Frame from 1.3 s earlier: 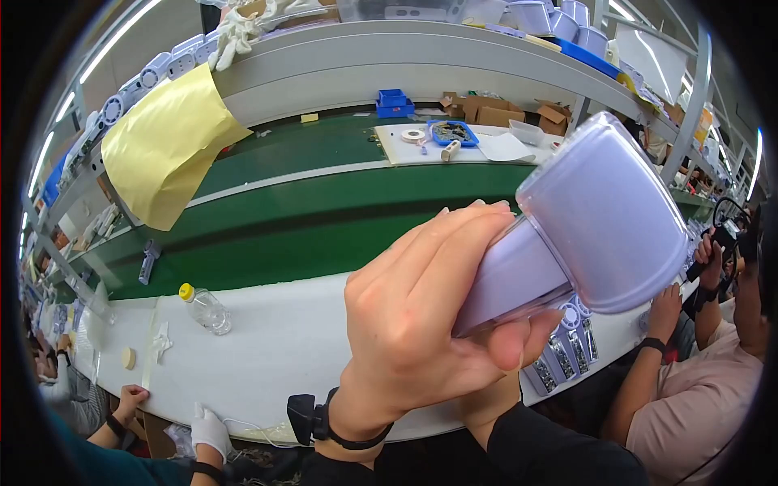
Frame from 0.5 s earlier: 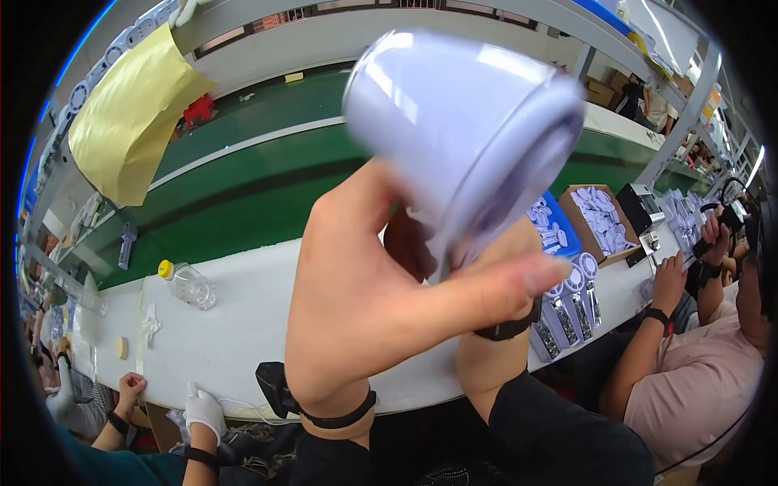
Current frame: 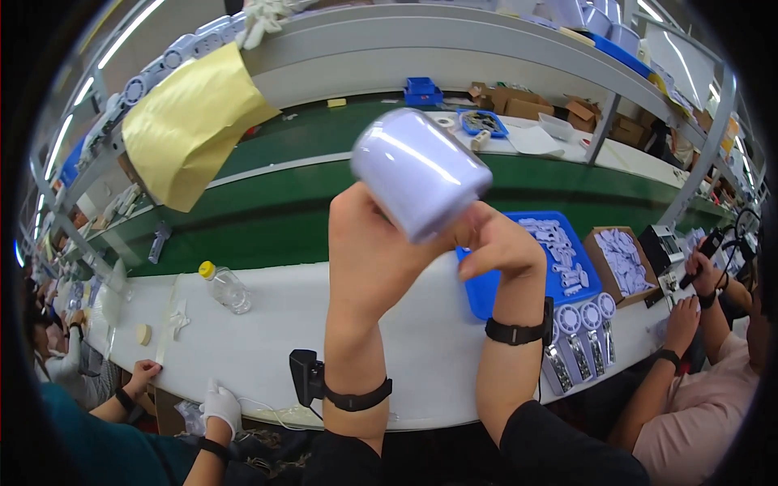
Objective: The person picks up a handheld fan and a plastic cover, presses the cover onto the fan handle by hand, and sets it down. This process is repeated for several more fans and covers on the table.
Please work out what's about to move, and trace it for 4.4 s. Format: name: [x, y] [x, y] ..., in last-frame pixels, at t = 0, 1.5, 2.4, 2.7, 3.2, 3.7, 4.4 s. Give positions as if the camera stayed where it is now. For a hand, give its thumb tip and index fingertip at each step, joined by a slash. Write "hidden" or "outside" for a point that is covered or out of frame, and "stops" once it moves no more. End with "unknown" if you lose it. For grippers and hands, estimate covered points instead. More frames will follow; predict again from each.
lavender handheld fan: [419, 188] [441, 389] [445, 385] [451, 374] [456, 381] stops
small lavender plastic cover: hidden [459, 389] [455, 373] [460, 362] stops
left hand: [487, 226]/[447, 188] [436, 405]/[441, 387] [432, 393]/[450, 376] [441, 383]/[464, 347] [443, 388]/[455, 361] [443, 390]/[455, 363] [438, 389]/[458, 353]
right hand: [446, 273]/[409, 214] [469, 405]/[467, 384] [461, 392]/[464, 371] [460, 388]/[468, 358] stops

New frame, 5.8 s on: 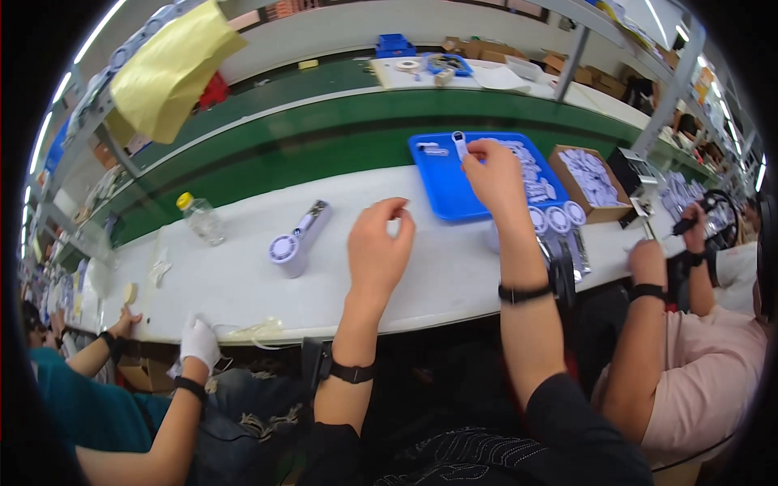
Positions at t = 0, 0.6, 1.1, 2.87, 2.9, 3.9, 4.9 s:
lavender handheld fan: [495, 237] [471, 276] [415, 293] [424, 302] [425, 302] [408, 299] [405, 332]
small lavender plastic cover: [461, 145] [498, 268] [432, 292] [438, 305] [438, 305] [421, 308] hidden
left hand: [407, 224]/[399, 201] [453, 288]/[455, 244] [407, 305]/[403, 265] [421, 311]/[427, 295] [421, 312]/[428, 296] [409, 299]/[420, 276] [437, 349]/[429, 324]
right hand: [465, 157]/[470, 153] [511, 281]/[511, 266] [447, 303]/[441, 292] [447, 320]/[448, 297] [448, 321]/[448, 297] [436, 327]/[438, 319] [407, 391]/[406, 371]

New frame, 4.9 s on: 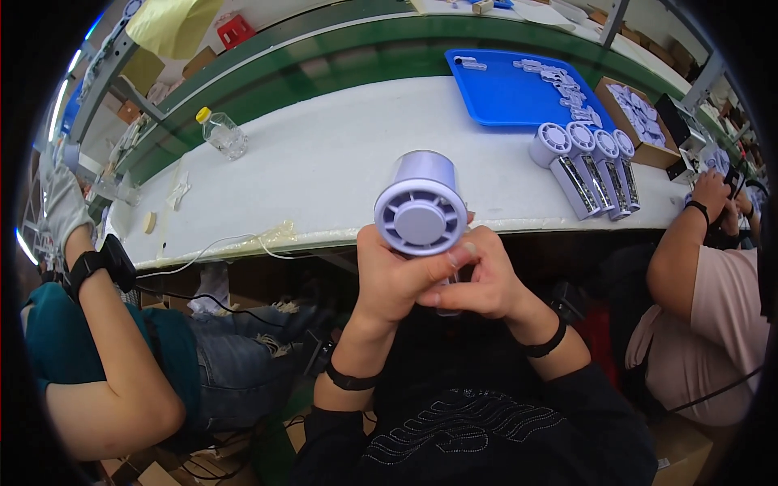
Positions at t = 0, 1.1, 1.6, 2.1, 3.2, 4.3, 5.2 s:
lavender handheld fan: [425, 231] [431, 216] [431, 196] [383, 139] stops
lavender handheld fan: [563, 166] [563, 166] [563, 166] [563, 166] [492, 187] [462, 202] [458, 215]
small lavender plastic cover: hidden [443, 246] [443, 224] [382, 146] [382, 139] stops
small lavender plastic cover: hidden hidden hidden hidden [525, 204] [475, 215] [482, 229]
left hand: [462, 252]/[454, 224] [459, 218]/[461, 207] [451, 189]/[436, 161] [386, 114]/[368, 110] [482, 213]/[470, 157] [457, 222]/[468, 206] [456, 235]/[469, 215]
right hand: [424, 305]/[425, 284] [417, 270]/[429, 272] [427, 242]/[433, 234] [477, 68]/[479, 67] [533, 214]/[541, 206] [486, 230]/[484, 211] [493, 247]/[496, 218]

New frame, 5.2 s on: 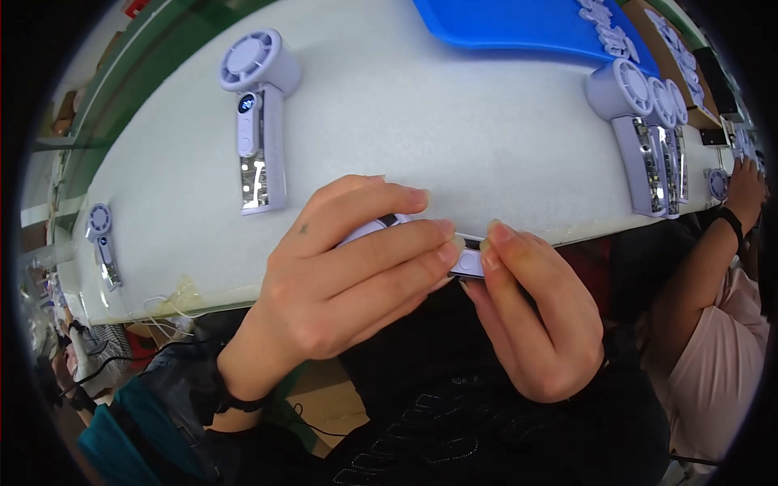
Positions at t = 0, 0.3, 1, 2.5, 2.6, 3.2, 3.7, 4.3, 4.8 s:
lavender handheld fan: [419, 243] [404, 257] [401, 238] [422, 298] [387, 316] [389, 310] [194, 200] [158, 173] [175, 189]
small lavender plastic cover: [464, 260] [472, 275] [429, 238] [445, 349] [418, 339] [282, 276] [216, 239] [186, 223] [161, 209]
left hand: [420, 269]/[441, 247] [420, 290]/[443, 259] [413, 253]/[417, 237] [432, 387]/[414, 327] [444, 404]/[440, 298] [445, 437]/[479, 325] [191, 211]/[153, 175] [154, 152]/[126, 134] [265, 107]/[248, 88]
right hand: [483, 277]/[490, 246] [483, 280]/[494, 248] [457, 261]/[448, 235] [429, 365]/[415, 301] [414, 395]/[396, 339] [416, 406]/[434, 368] [449, 132]/[475, 80] outside outside

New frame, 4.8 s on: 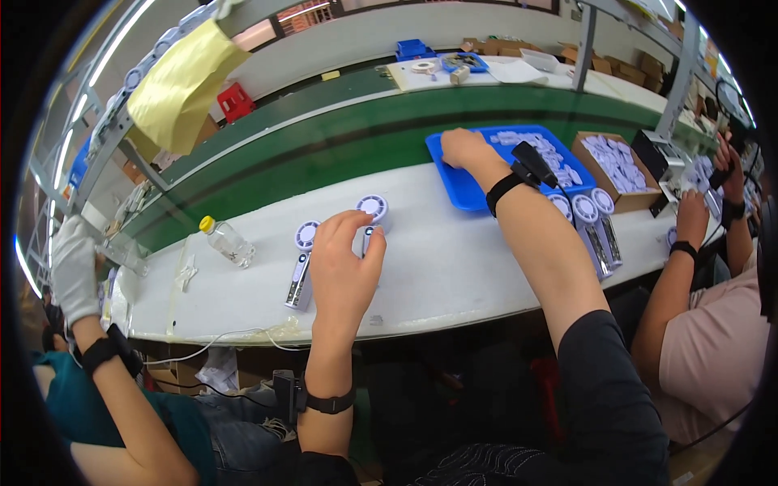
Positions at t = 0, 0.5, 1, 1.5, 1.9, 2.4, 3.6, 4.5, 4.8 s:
lavender handheld fan: [562, 216] [539, 242] [434, 290] [439, 295] stops
small lavender plastic cover: [484, 172] [574, 245] [464, 276] [447, 280] [452, 282] [452, 282] [443, 264] [449, 282] [451, 284]
left hand: [377, 234]/[369, 223] [518, 248]/[524, 207] [423, 309]/[410, 263] [440, 301]/[446, 275] [441, 300]/[447, 283] [436, 298]/[444, 285] [442, 309]/[448, 283] [439, 300]/[447, 280] [440, 304]/[448, 290]
right hand: [450, 150]/[448, 148] [582, 257]/[577, 238] [486, 294]/[480, 275] [466, 299]/[470, 282] [465, 296]/[466, 283] [463, 303]/[460, 288] [469, 314]/[468, 287] [462, 301]/[461, 284] [463, 305]/[463, 291]

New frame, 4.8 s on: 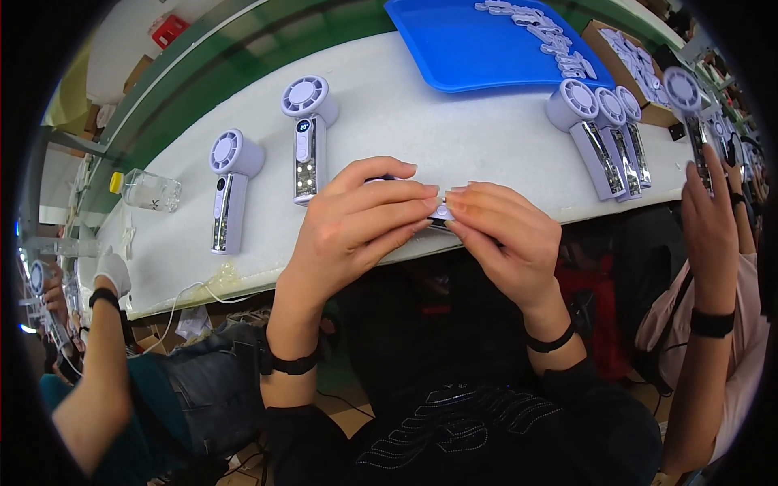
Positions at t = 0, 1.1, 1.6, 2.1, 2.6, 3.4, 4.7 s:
lavender handheld fan: [423, 210] [422, 212] [421, 206] [412, 202] [422, 203] [396, 275] [393, 275]
small lavender plastic cover: [441, 210] [439, 210] [445, 210] [436, 203] [448, 205] [432, 322] [425, 322]
left hand: [419, 220]/[430, 200] [417, 226]/[426, 201] [420, 231]/[430, 200] [410, 222]/[425, 188] [415, 223]/[435, 188] [442, 312]/[440, 239] [436, 293]/[441, 256]
right hand: [453, 220]/[453, 201] [454, 219]/[452, 205] [447, 223]/[452, 200] [449, 234]/[453, 195] [462, 232]/[469, 198] [421, 343]/[417, 282] [405, 348]/[408, 323]

